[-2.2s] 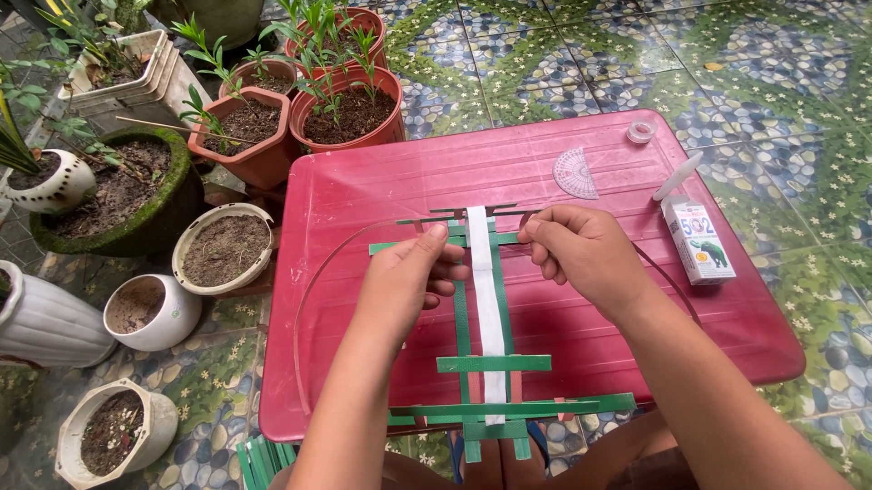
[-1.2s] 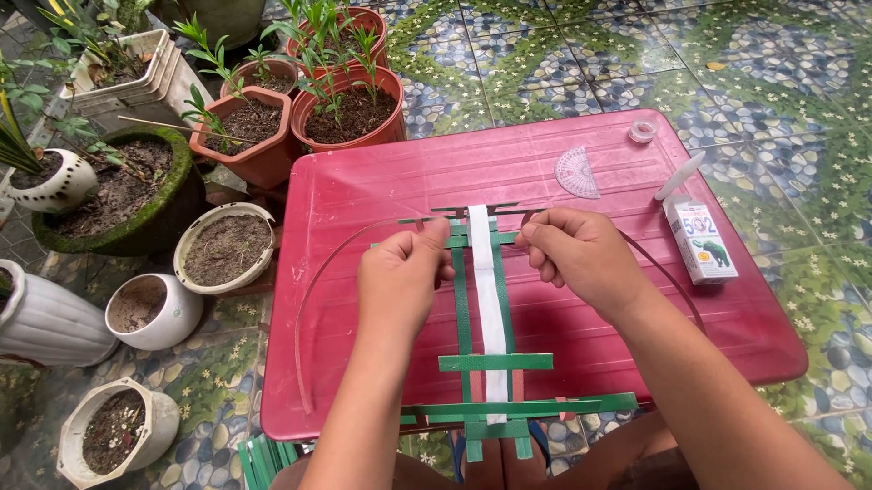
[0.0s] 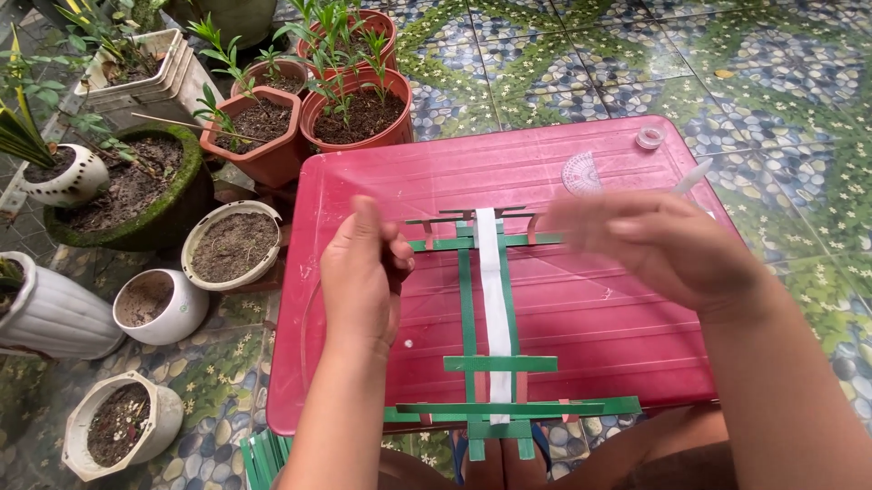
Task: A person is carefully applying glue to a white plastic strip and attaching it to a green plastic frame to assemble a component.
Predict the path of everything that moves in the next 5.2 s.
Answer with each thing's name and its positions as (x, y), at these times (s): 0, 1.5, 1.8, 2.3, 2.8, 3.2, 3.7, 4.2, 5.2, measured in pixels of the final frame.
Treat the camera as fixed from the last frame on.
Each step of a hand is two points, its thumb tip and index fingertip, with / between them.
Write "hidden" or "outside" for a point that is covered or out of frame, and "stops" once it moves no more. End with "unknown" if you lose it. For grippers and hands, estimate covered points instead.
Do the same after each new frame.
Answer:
left hand: (359, 202)/(386, 231) (427, 224)/(442, 249) (429, 226)/(446, 248) (427, 225)/(446, 248) (428, 225)/(448, 247) (431, 226)/(449, 247) (480, 256)/(479, 279) (488, 261)/(482, 280) (382, 212)/(399, 223)
right hand: (633, 222)/(570, 227) (505, 252)/(496, 273) (482, 259)/(488, 282) (479, 251)/(476, 278) (485, 263)/(488, 284) (527, 235)/(512, 253) (500, 263)/(498, 286) (518, 243)/(510, 263) (552, 218)/(540, 234)

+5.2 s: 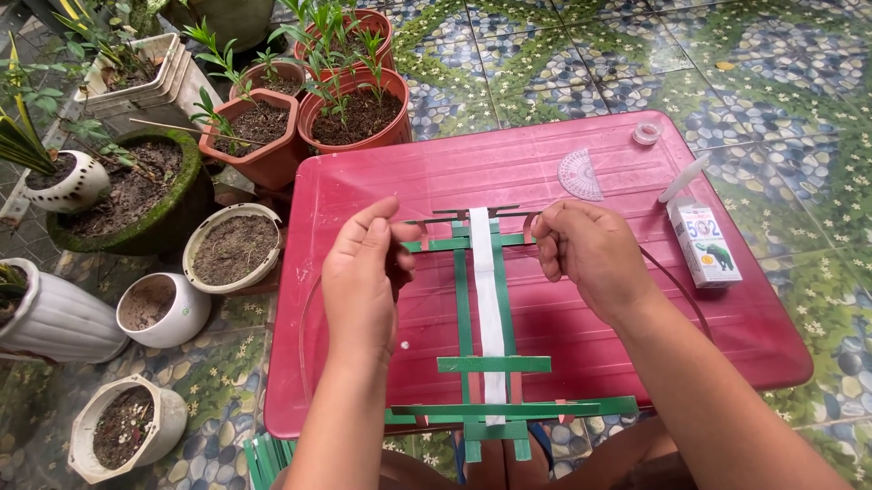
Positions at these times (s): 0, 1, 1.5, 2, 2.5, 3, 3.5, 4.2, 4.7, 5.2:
left hand: (375, 211)/(393, 222) (456, 251)/(460, 265) (468, 264)/(472, 279) (475, 260)/(475, 273) (429, 234)/(436, 250) (468, 254)/(472, 274) (477, 261)/(478, 278) (422, 232)/(431, 243) (440, 239)/(443, 247) (442, 235)/(445, 248)
right hand: (547, 215)/(535, 231) (512, 243)/(507, 259) (501, 262)/(500, 274) (496, 262)/(496, 274) (514, 243)/(513, 255) (501, 256)/(497, 270) (497, 260)/(496, 282) (537, 223)/(524, 241) (524, 232)/(518, 242) (523, 235)/(515, 247)

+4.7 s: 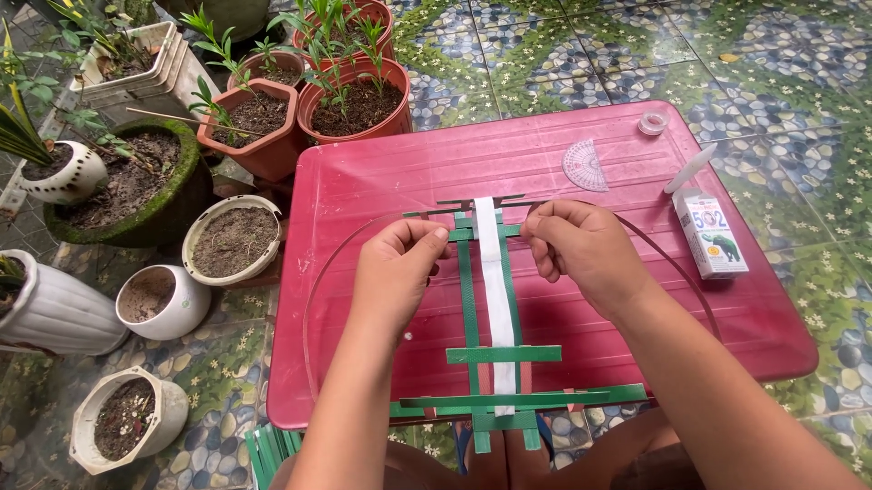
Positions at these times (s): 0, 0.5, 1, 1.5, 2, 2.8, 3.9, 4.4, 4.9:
left hand: (445, 229)/(448, 238) (447, 225)/(449, 238) (456, 231)/(454, 248) (432, 216)/(453, 245) (470, 239)/(478, 261) (449, 228)/(466, 249) (427, 219)/(449, 234) stops
right hand: (530, 222)/(524, 232) (529, 225)/(521, 237) (526, 232)/(513, 239) (529, 221)/(526, 242) (500, 247)/(501, 266) (487, 247)/(496, 275) (518, 214)/(509, 251) (483, 253)/(498, 272) (514, 214)/(498, 251)

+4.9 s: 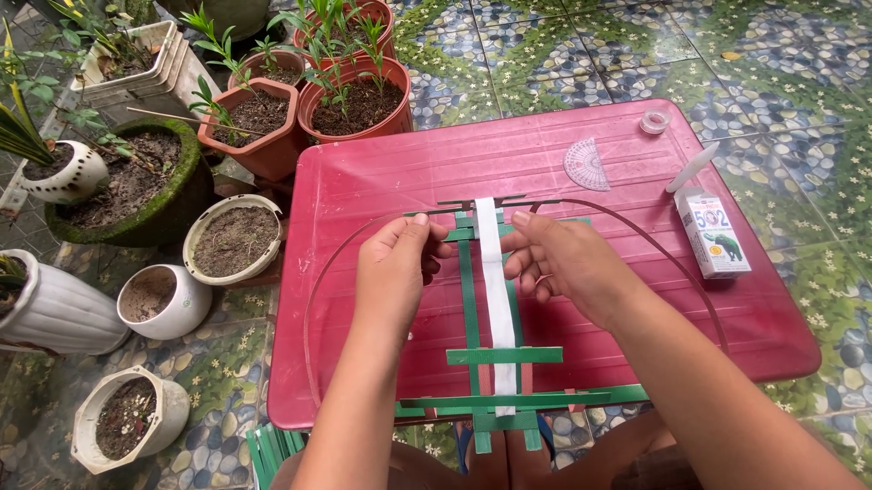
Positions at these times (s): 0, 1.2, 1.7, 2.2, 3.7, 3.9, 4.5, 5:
right hand: (514, 213)/(499, 250) (519, 217)/(498, 244) (512, 218)/(514, 241) (494, 246)/(494, 267) (524, 217)/(524, 238) (513, 229)/(501, 246) (528, 211)/(530, 233) (509, 234)/(500, 253)

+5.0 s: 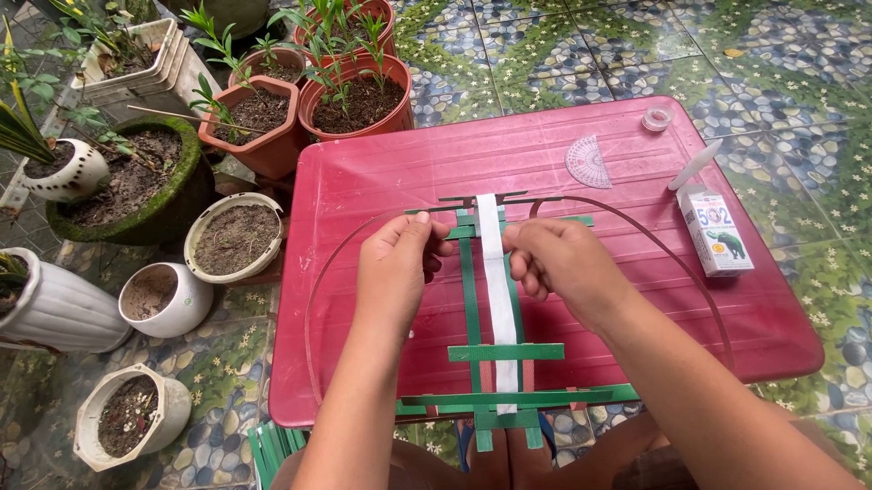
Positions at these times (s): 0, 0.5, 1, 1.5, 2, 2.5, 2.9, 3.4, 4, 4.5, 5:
left hand: (427, 215)/(448, 231) (427, 216)/(451, 231) (427, 215)/(450, 231) (428, 216)/(450, 231) (428, 216)/(450, 230) (428, 216)/(450, 232) (430, 217)/(452, 232) (490, 249)/(486, 268) (499, 256)/(492, 270) stops
right hand: (511, 231)/(501, 251) (490, 249)/(502, 271) (492, 248)/(501, 272) (487, 249)/(495, 275) (500, 239)/(501, 266) (488, 253)/(498, 272) (502, 246)/(500, 267) (523, 223)/(515, 245) (521, 223)/(514, 245) stops

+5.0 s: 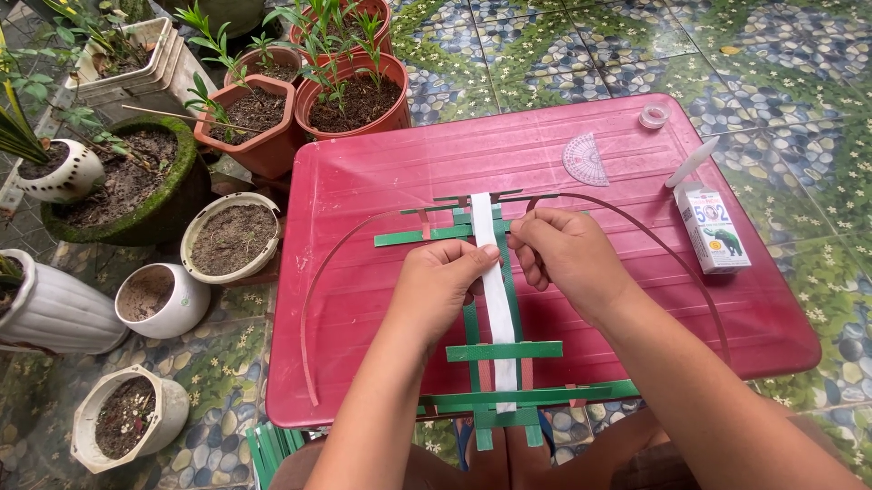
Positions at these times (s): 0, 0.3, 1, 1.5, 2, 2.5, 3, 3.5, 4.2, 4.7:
right hand: (516, 227)/(511, 246) (515, 227)/(510, 246) (517, 227)/(512, 246) (516, 228)/(511, 247) (514, 227)/(511, 246) (513, 228)/(511, 247) (513, 228)/(511, 247) (513, 229)/(510, 248) (499, 246)/(500, 271) (500, 245)/(501, 259)

